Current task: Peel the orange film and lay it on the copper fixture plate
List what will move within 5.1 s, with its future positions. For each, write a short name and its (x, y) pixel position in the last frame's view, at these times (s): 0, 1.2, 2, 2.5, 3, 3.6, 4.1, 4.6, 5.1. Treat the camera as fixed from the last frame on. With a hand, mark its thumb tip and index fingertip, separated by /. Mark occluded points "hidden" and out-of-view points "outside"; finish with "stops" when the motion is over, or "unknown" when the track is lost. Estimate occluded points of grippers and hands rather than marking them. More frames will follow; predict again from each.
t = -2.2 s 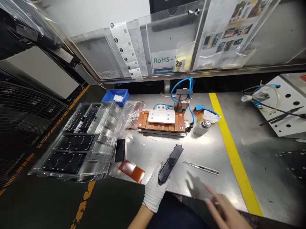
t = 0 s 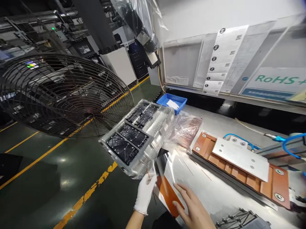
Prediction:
orange film sheet: (169, 195) hidden (161, 194) (186, 222) (180, 203) (175, 208) (190, 201) (199, 193) (188, 190)

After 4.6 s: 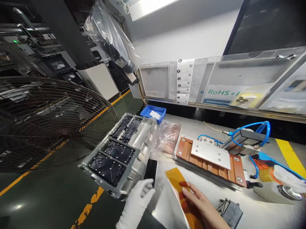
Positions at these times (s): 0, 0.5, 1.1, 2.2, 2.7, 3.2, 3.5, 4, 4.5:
orange film sheet: (184, 196) (176, 196) (172, 218) (176, 225) (178, 225) (181, 223) (183, 223) stops
left hand: (152, 191)/(152, 183) (164, 203)/(169, 197) (156, 201)/(162, 210) outside/(186, 225) (180, 221)/(185, 228) (177, 217)/(177, 220) (182, 217)/(178, 212) (175, 214)/(177, 222) (175, 212)/(178, 219)
right hand: (181, 188)/(178, 188) (180, 185)/(179, 182) (166, 208)/(163, 198) (178, 215)/(181, 216) (177, 211)/(177, 217) (181, 214)/(179, 208) (182, 213)/(179, 203) (185, 211)/(182, 210) (183, 213)/(181, 208)

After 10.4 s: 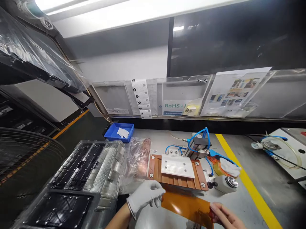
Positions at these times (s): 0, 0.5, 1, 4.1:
long black plastic housing: hidden (196, 204) (196, 204) (179, 167)
orange film sheet: (187, 206) (179, 169) (179, 168) hidden
left hand: (167, 191)/(162, 195) (165, 163)/(162, 167) (163, 163)/(160, 166) (176, 176)/(179, 174)

